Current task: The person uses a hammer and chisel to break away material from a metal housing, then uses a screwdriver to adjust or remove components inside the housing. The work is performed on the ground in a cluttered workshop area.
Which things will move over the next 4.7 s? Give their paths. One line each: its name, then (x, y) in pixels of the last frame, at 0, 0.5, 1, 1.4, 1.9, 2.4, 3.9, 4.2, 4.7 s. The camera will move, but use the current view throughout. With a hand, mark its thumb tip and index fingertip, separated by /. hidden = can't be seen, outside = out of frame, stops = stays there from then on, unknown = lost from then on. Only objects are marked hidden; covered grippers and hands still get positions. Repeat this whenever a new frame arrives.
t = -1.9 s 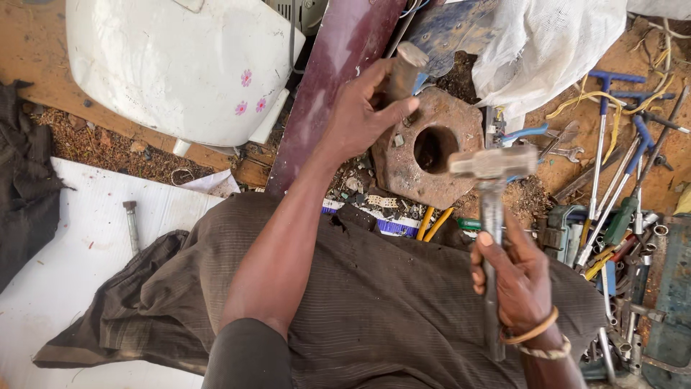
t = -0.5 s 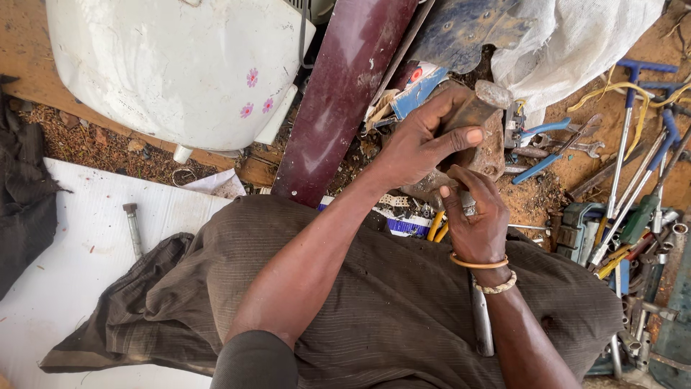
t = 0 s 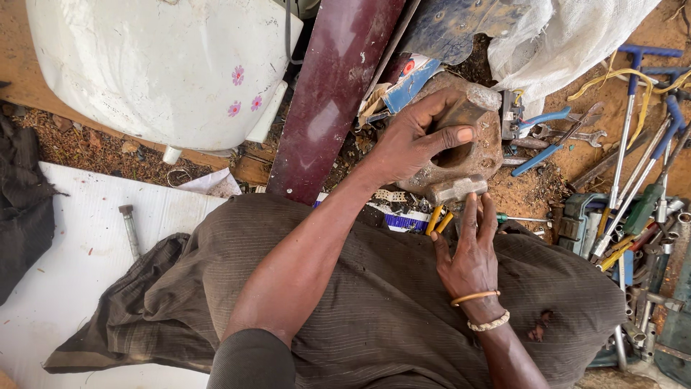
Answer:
steel hammer: (464, 221) (464, 221) (466, 243) (464, 309) (464, 309) (464, 309) (464, 309) (457, 243) (617, 291)
flat steel chisel: (462, 119) (464, 121) (456, 145) (417, 109) (410, 120) (433, 125) (442, 132) (440, 141) (444, 179)
left hand: (476, 135)/(479, 96) (480, 136)/(483, 102) (464, 165)/(480, 122) (442, 117)/(450, 91) (430, 134)/(433, 89) (451, 138)/(445, 86) (456, 149)/(453, 97) (441, 164)/(445, 113) (440, 198)/(449, 148)
right hand: (433, 233)/(473, 186) (437, 232)/(476, 183) (447, 235)/(450, 229) (414, 199)/(426, 177) (383, 167)/(398, 143) (395, 164)/(411, 147) (399, 172)/(430, 147) (448, 241)/(474, 223) (575, 351)/(589, 295)

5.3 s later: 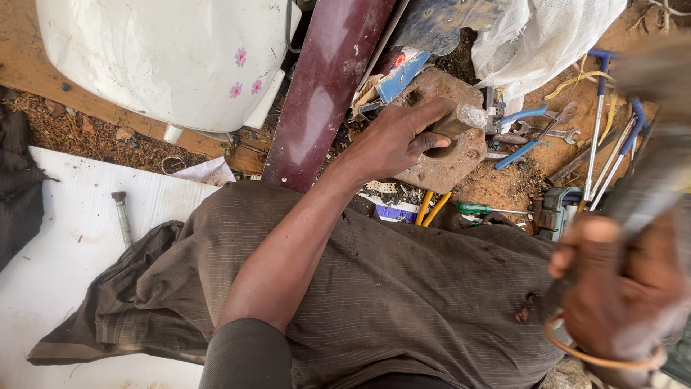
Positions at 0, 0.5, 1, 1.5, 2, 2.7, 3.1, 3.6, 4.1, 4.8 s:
steel hammer: (642, 184) (577, 177) (577, 212) (440, 191) (440, 191) (440, 191) (440, 191) (465, 210) (523, 198) (658, 214)
flat steel chisel: (448, 129) (454, 132) (422, 105) (385, 33) (404, 71) (424, 96) (430, 101) (426, 111) (431, 134) (448, 148)
small metal part: (412, 105) (412, 105) (412, 105) (412, 105) (387, 119) hidden hidden hidden hidden hidden
left hand: (440, 140)/(455, 107) (446, 148)/(459, 105) (430, 118)/(435, 87) (399, 42)/(392, 12) (410, 83)/(411, 51) (427, 112)/(425, 70) (431, 119)/(430, 75) (430, 132)/(433, 83) (424, 146)/(443, 103) (445, 165)/(452, 126)
right hand: (599, 224)/(589, 206) (588, 214)/(596, 196) (564, 249)/(561, 218) (422, 133)/(435, 108) (391, 134)/(399, 118) (422, 219)/(461, 177) (425, 215)/(462, 174) (469, 224)/(458, 208) (521, 228)/(553, 164) (615, 251)/(634, 197)

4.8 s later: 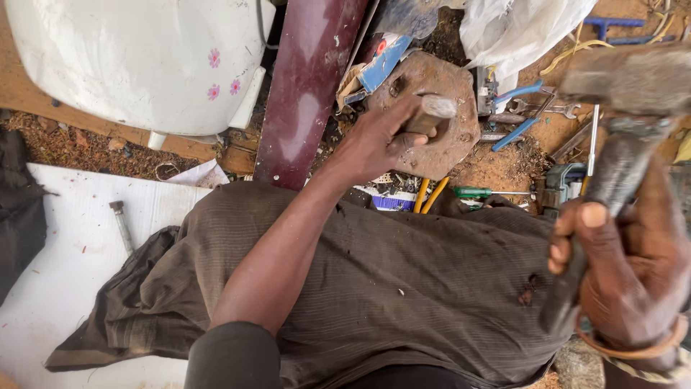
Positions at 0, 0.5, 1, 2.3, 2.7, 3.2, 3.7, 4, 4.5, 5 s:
steel hammer: (615, 168) (468, 186) (451, 207) stops
flat steel chisel: (421, 123) (409, 105) (390, 153) (429, 209) (405, 182) (349, 95) (356, 142) (347, 137) (338, 120) (338, 120)
small metal part: hidden hidden hidden hidden hidden (376, 155) (386, 185) (395, 189) (396, 168) (405, 160)
left hand: (419, 142)/(423, 101) (420, 126)/(416, 85) (399, 168)/(388, 111) (439, 213)/(443, 211) (415, 193)/(408, 155) (361, 107)/(352, 67) (348, 153)/(345, 129) (341, 143)/(331, 132) (380, 147)/(377, 145) (395, 168)/(405, 148)
right hand: (574, 208)/(594, 153) (452, 229)/(456, 220) (393, 330)/(391, 321) outside (447, 263)/(460, 240) (378, 160)/(382, 133) (385, 201)/(394, 171) (392, 206)/(403, 175) (392, 185)/(404, 164) (392, 175)/(412, 152)

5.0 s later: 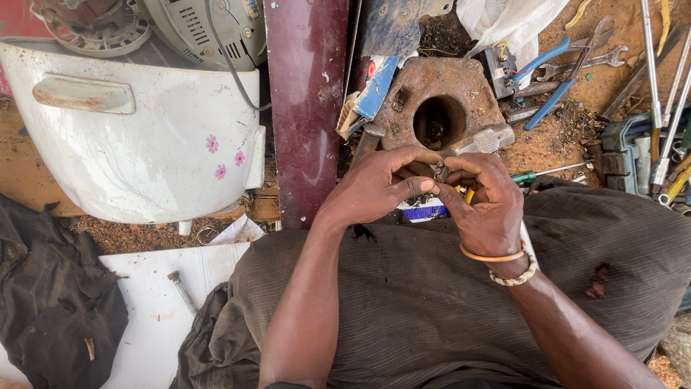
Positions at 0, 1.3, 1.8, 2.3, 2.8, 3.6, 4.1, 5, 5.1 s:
flat steel chisel: (365, 149) (370, 142) (370, 151) (367, 143) (389, 167) (398, 170) (391, 165) (395, 161) (396, 161)
small metal part: (441, 172) (415, 152) (410, 160) (405, 160) (413, 163) (426, 157) (422, 152) stops
left hand: (433, 184)/(439, 159) (369, 138)/(360, 137) (371, 160)/(359, 146) (378, 135)/(366, 110) (409, 165)/(409, 150) (414, 169)/(416, 150) (424, 170)/(419, 136) (429, 159)/(426, 141) (431, 162)/(425, 142)
right hand: (432, 189)/(447, 162) (416, 163)/(422, 141) (407, 174)/(412, 146) (404, 175)/(410, 148) (417, 171)/(425, 145) (426, 165)/(434, 145) (426, 160)/(430, 148) (440, 153)/(439, 148) (438, 158)/(443, 152)

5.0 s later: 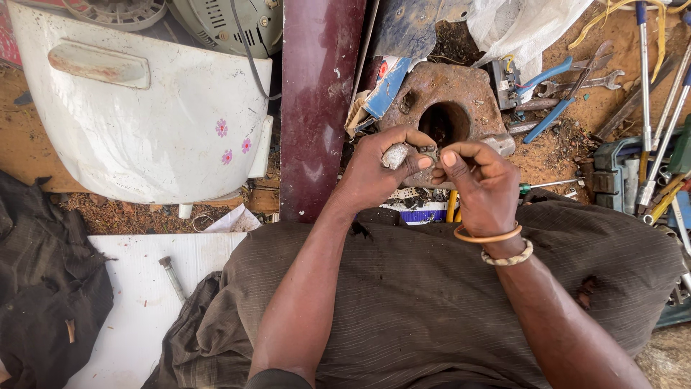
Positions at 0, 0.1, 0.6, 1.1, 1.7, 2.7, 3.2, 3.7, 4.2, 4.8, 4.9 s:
flat steel chisel: (402, 161) (402, 161) (406, 165) (402, 163) (399, 155) (407, 154) (411, 144) (427, 151) stops
small metal part: (430, 153) (430, 152) (429, 157) (430, 156) (433, 157) (418, 176) (411, 184) hidden hidden hidden hidden
left hand: (433, 162)/(431, 144) (434, 165)/(430, 146) (431, 164)/(428, 145) (430, 163)/(431, 145) (422, 154)/(420, 132) (423, 164)/(406, 125) (424, 154)/(419, 128) (436, 166)/(436, 133) (436, 165)/(438, 124) (438, 167)/(440, 127) (438, 169)/(440, 130)
right hand: (443, 157)/(443, 152) (442, 162)/(446, 157) (443, 158)/(447, 156) (441, 162)/(443, 159) (435, 160)/(440, 148) (403, 196)/(408, 177) (409, 187)/(421, 158) (416, 175)/(424, 166) stops

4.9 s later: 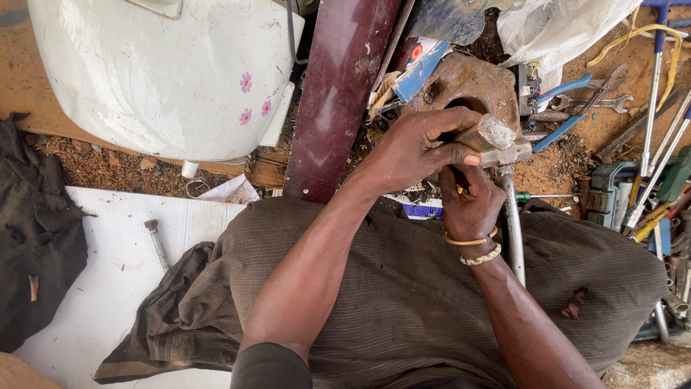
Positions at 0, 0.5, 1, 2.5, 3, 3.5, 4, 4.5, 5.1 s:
steel hammer: (511, 204) (511, 204) (536, 235) outside (669, 355) outside outside (633, 248) (521, 241)
flat steel chisel: (470, 142) (472, 146) (473, 165) (488, 170) (492, 176) (490, 180) (492, 180) (459, 150) (463, 176)
left hand: (476, 161)/(482, 122) (465, 159)/(482, 128) (469, 188)/(480, 150) (477, 187)/(492, 159) (485, 196)/(491, 162) (482, 199)/(492, 166) (483, 197)/(490, 167) (466, 173)/(469, 146) (502, 152)/(488, 157)
right hand: (443, 169)/(450, 159) (465, 172)/(482, 159) (532, 241)/(526, 218) (617, 301)/outside (658, 309)/outside outside outside (621, 289)/(638, 227) (519, 281)/(527, 232)

